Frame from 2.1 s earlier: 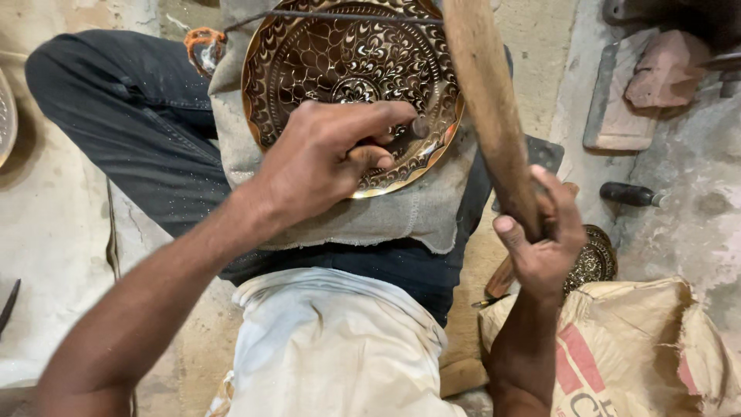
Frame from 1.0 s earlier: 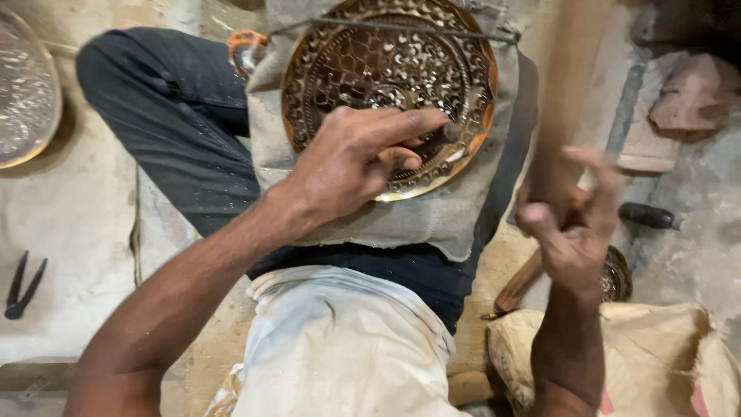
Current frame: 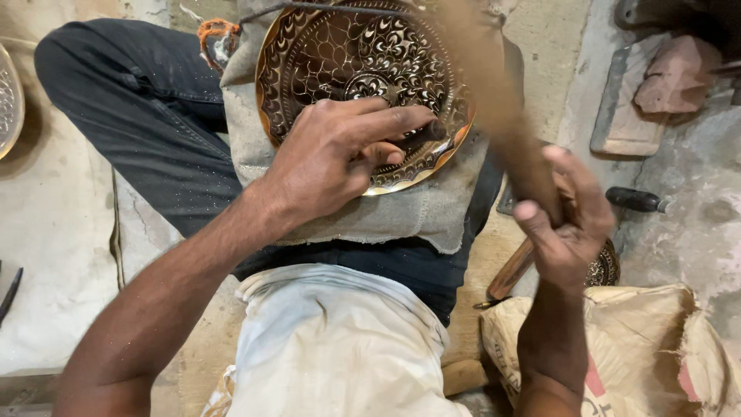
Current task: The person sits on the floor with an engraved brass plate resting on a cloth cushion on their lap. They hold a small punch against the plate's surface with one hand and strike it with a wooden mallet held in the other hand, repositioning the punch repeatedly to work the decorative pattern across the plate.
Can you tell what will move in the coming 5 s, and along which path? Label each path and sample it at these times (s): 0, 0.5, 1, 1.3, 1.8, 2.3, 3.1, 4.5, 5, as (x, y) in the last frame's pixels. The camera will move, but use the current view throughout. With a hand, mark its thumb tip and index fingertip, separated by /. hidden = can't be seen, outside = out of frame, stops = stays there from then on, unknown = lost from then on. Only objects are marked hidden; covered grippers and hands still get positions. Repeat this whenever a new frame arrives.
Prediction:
wooden stick mallet: (500, 104) (534, 99) (536, 93) (519, 77) (423, 91) (506, 91) (557, 139) (483, 155) (445, 171)
small metal punch: (421, 134) (395, 128) (384, 123) (382, 119) (383, 120) (387, 120) (399, 137) stops
left hand: (385, 147)/(423, 115) (384, 155)/(400, 108) (372, 143)/(381, 102) (362, 136)/(382, 94) (368, 133)/(385, 96) (371, 140)/(386, 101) (379, 155)/(405, 115) (374, 152)/(405, 118) (367, 153)/(404, 123)
right hand: (506, 200)/(545, 160) (525, 192)/(573, 134) (523, 167)/(574, 111) (510, 167)/(541, 105) (490, 188)/(499, 136) (503, 181)/(536, 123) (514, 233)/(497, 198) (446, 256)/(447, 244) (448, 264)/(452, 242)

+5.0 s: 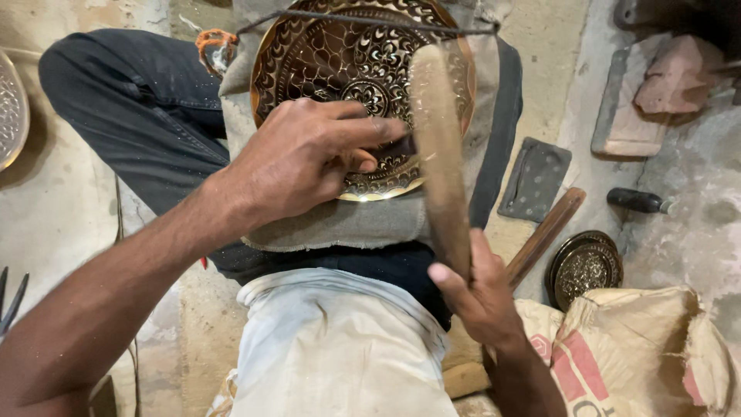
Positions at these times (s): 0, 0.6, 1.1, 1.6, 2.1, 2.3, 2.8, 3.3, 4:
wooden stick mallet: (445, 174) (443, 191) (460, 190) (473, 188) (439, 190) (440, 191) (471, 201) (501, 222) (580, 129)
small metal punch: (398, 146) (403, 171) (398, 156) (400, 153) (398, 154) (399, 155) (400, 159) (394, 171) (289, 99)
left hand: (366, 157)/(403, 128) (365, 170)/(415, 157) (354, 157)/(403, 136) (359, 154)/(405, 136) (355, 154)/(408, 140) (350, 155)/(408, 138) (359, 158)/(411, 141) (363, 174)/(412, 152) (321, 127)/(305, 71)
right hand: (448, 267)/(453, 245) (422, 278)/(423, 263) (426, 277)/(423, 255) (419, 277)/(422, 265) (423, 282)/(418, 268) (421, 284)/(415, 278) (421, 281)/(421, 262) (414, 275)/(422, 260) (481, 248)/(499, 215)

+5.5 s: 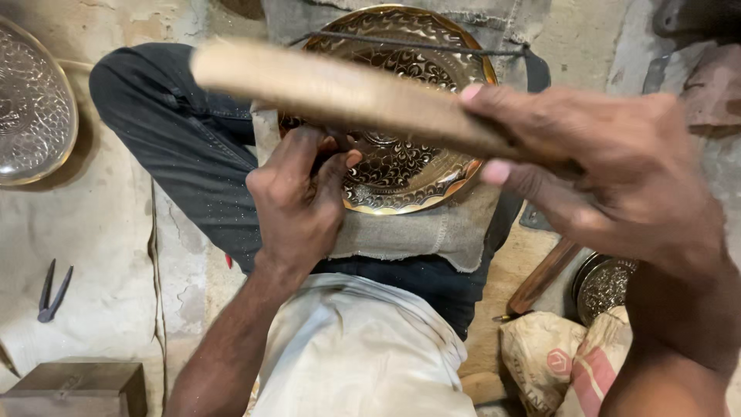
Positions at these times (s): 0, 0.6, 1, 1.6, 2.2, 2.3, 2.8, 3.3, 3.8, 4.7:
wooden stick mallet: (382, 104) (380, 110) (365, 111) (487, 69) (453, 73) (546, 74) (392, 87) (399, 80) (485, 81) (460, 82)
small metal punch: (337, 141) (338, 141) (337, 142) (335, 125) (364, 115) (358, 110) (357, 118) (358, 115) (359, 115) (361, 105)
left hand: (335, 150)/(337, 116) (331, 152)/(340, 119) (332, 151)/(339, 121) (327, 145)/(331, 110) (342, 130)/(364, 92) (342, 130)/(358, 90) (348, 129)/(353, 111) (348, 129)/(353, 106) (337, 128)/(361, 93) (361, 115)/(374, 91)
right hand: (483, 168)/(484, 95) (477, 166)/(477, 82) (468, 165)/(458, 93) (485, 161)/(475, 100) (495, 163)/(546, 89) (512, 162)/(574, 77) (485, 176)/(505, 103) (476, 171)/(501, 103) (478, 171)/(511, 113) (499, 178)/(540, 105)

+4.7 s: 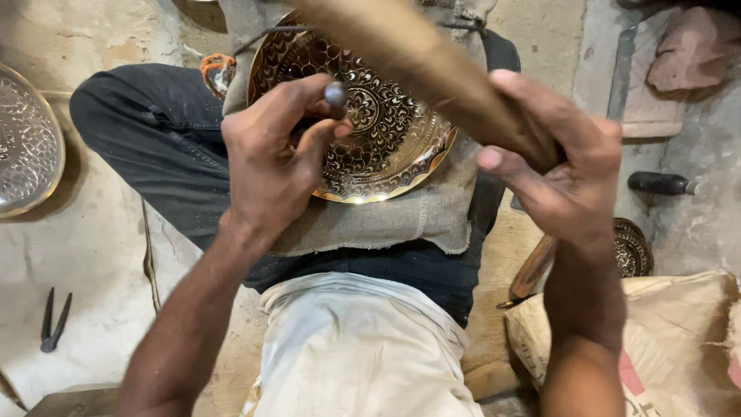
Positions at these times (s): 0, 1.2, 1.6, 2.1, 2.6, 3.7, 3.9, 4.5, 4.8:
wooden stick mallet: (428, 70) (452, 77) (541, 57) (434, 79) (522, 71) (562, 126) (496, 149) (591, 179) (534, 171)
small metal punch: (336, 102) (390, 104) (396, 103) (385, 103) (397, 96) (418, 120) stops
left hand: (338, 112)/(346, 86) (350, 116)/(387, 87) (348, 113)/(400, 81) (353, 122)/(400, 81) (366, 111)/(394, 87) (390, 136)/(424, 100) (391, 135)/(428, 99) (389, 137)/(428, 106) (392, 142)/(425, 108)
right hand: (479, 159)/(508, 82) (489, 165)/(530, 102) (497, 164)/(534, 106) (497, 163)/(534, 107) (529, 163)/(570, 104) (494, 239)/(497, 213) (470, 247)/(479, 223) (460, 262)/(469, 246) (461, 253)/(467, 237)

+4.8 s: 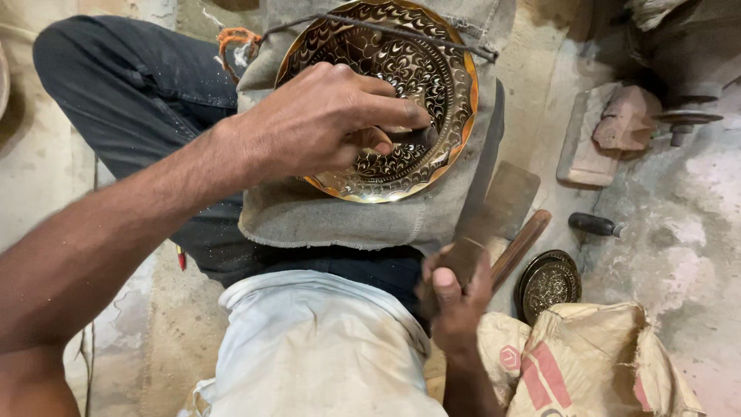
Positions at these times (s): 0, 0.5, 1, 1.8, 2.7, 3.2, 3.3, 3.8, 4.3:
wooden stick mallet: (504, 197) (470, 191) (464, 189) (513, 192) (543, 233) (462, 186) (546, 225) (480, 195) (543, 108)
small metal punch: (416, 137) (418, 136) (425, 136) (431, 141) (425, 145) (427, 145) (430, 145) (428, 145) (362, 120)
left hand: (386, 150)/(424, 123) (393, 153)/(430, 123) (405, 143)/(439, 120) (406, 150)/(444, 125) (399, 155)/(438, 132) (403, 155)/(441, 134) (401, 154)/(437, 134) (400, 152)/(438, 134) (377, 136)/(375, 102)
right hand: (432, 265)/(436, 251) (441, 266)/(445, 249) (430, 273)/(435, 257) (462, 281)/(456, 258) (443, 275)/(440, 257) (442, 275)/(437, 254) (440, 273)/(435, 256) (448, 271)/(446, 252) (478, 213)/(512, 198)

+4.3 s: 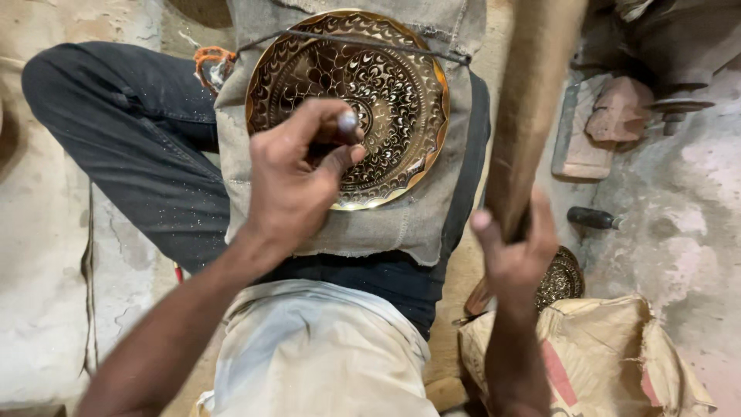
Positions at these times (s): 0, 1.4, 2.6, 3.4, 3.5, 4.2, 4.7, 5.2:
wooden stick mallet: (529, 104) (424, 78) (507, 79) (411, 91) (473, 83) (453, 104) (411, 120) (437, 138)
small metal punch: (346, 127) (348, 130) (371, 137) stops
left hand: (362, 142)/(357, 108) (341, 145)/(356, 125) (359, 158)/(372, 124) (358, 155)/(376, 122) (356, 157)/(374, 116) (356, 156)/(375, 131) (368, 158)/(374, 130) (356, 148)/(381, 128)
right hand: (470, 213)/(504, 196) (479, 164)/(490, 94) (514, 150)/(540, 93) (489, 170)/(490, 119) (513, 158)/(527, 97) (501, 180)/(512, 129) (487, 201)/(486, 151) (477, 233)/(499, 189)

